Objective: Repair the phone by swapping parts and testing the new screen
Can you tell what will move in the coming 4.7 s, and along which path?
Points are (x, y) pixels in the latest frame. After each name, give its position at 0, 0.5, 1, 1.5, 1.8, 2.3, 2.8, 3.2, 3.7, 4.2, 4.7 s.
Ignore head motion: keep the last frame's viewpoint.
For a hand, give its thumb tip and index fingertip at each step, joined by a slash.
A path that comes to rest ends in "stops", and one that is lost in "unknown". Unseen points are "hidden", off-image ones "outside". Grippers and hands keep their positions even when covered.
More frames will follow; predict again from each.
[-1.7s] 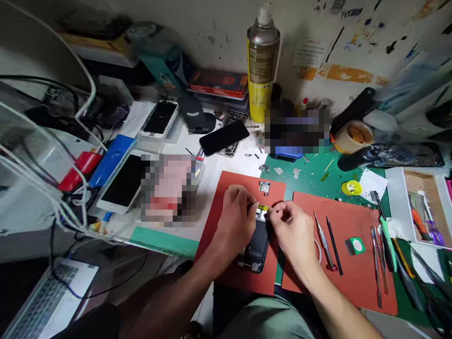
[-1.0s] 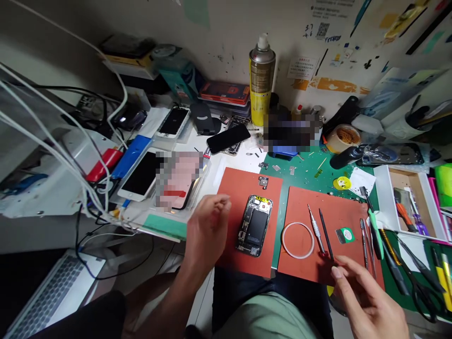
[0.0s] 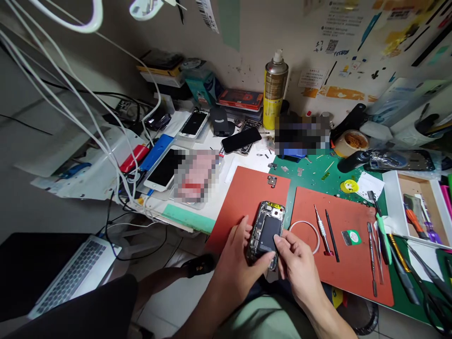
opened phone with exposed internals: (267, 234) (271, 254) (274, 258) (277, 261) (278, 263) (284, 269) (283, 268) (283, 268) (283, 266) (287, 266) (281, 248)
left hand: (265, 246)/(252, 216) (266, 232)/(284, 228) unknown
right hand: (274, 233)/(269, 242) (289, 256)/(282, 245) (285, 250)/(277, 237) (285, 250)/(278, 237) (286, 248)/(278, 237) (286, 241)/(282, 234) (291, 251)/(284, 244) (290, 250)/(282, 240) (288, 250)/(281, 238) (291, 234)/(289, 239) (305, 260)/(301, 263)

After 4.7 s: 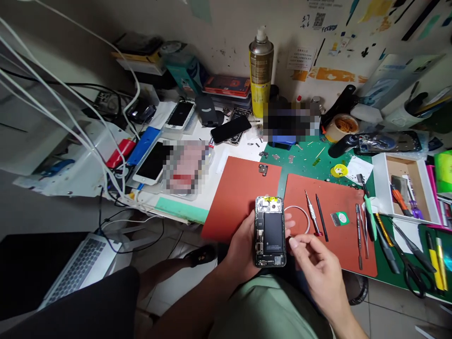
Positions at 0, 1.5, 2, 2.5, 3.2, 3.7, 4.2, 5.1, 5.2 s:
opened phone with exposed internals: (270, 232) hidden (262, 214) stops
right hand: (293, 241)/(290, 245) (270, 239)/(261, 234) (265, 234)/(263, 240) (270, 249)/(271, 235) (270, 242)/(263, 236) (267, 237)/(263, 241) (267, 237)/(265, 246) (263, 264)/(263, 246) (272, 263)/(270, 242)

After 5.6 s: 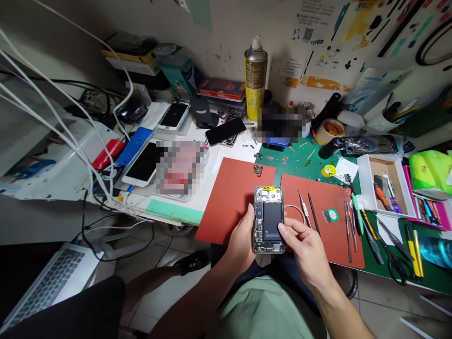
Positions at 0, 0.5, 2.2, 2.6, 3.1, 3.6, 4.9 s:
opened phone with exposed internals: (269, 220) (266, 219) hidden (256, 212) (262, 216) (265, 212) (258, 210)
thin tape ring: (292, 218) (292, 218) (335, 203) stops
left hand: (253, 202)/(274, 201) (256, 215)/(263, 206) unknown
right hand: (282, 224)/(271, 220) (275, 226)/(268, 218) (334, 219)/(331, 212) (279, 237)/(273, 233) (275, 230)/(265, 237) (278, 229)/(268, 231) (274, 214)/(277, 230)

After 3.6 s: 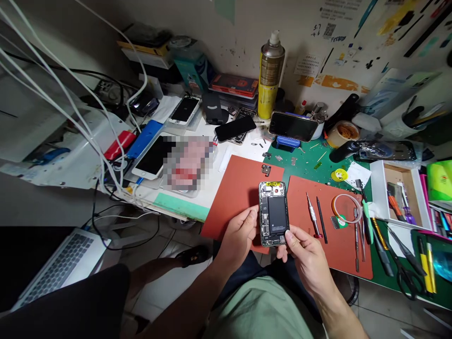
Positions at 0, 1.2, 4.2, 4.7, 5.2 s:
opened phone with exposed internals: (274, 214) (266, 211) (255, 196) stops
black smartphone with red and teal lock screen: hidden hidden outside (312, 269) (314, 276)
left hand: (261, 209)/(272, 204) (228, 196)/(232, 203) unknown
right hand: (286, 232)/(274, 232) (283, 216)/(284, 232) outside (337, 311)/(326, 292) (329, 312)/(322, 296)

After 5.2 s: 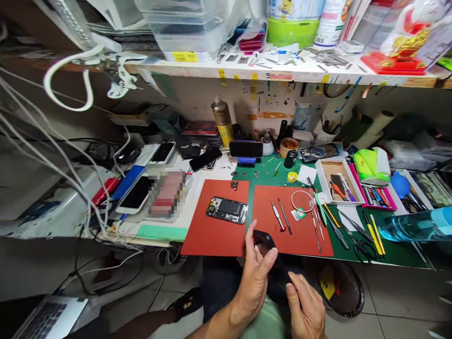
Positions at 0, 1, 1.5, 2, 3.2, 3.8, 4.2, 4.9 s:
black smartphone with red and teal lock screen: (273, 259) (275, 258) (272, 257) (268, 255) (255, 241) (253, 243) (249, 246) (262, 249)
right hand: (291, 289)/(283, 276) (295, 291)/(290, 282) (280, 274)/(277, 270) (280, 276)/(277, 272) (327, 233)/(323, 236) (302, 221)/(299, 226) (310, 217)/(304, 209) (307, 212)/(301, 213)

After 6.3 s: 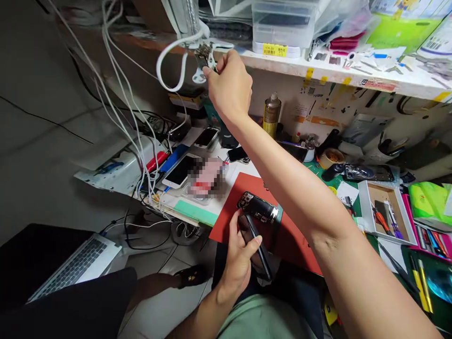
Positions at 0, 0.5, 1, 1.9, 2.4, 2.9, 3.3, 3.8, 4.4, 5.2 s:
black smartphone with red and teal lock screen: (255, 247) (247, 237) (266, 239) (268, 242) (268, 239) (263, 241) (255, 246) (253, 241) stops
left hand: (259, 231)/(240, 209) (250, 227)/(232, 205) (275, 230)/(249, 206) (276, 232)/(249, 208) (277, 232)/(250, 209) (275, 233)/(247, 209) (266, 240)/(241, 217) (263, 236)/(240, 212) (264, 233)/(242, 208) (262, 230)/(239, 208)
right hand: (224, 44)/(220, 76) (250, 90)/(241, 111) (295, 262)/(292, 261) (293, 266)/(290, 263) (304, 265)/(301, 260) (325, 254)/(318, 249) (276, 264)/(270, 266) (272, 258)/(268, 263) (270, 253)/(268, 255) (302, 219)/(295, 219)

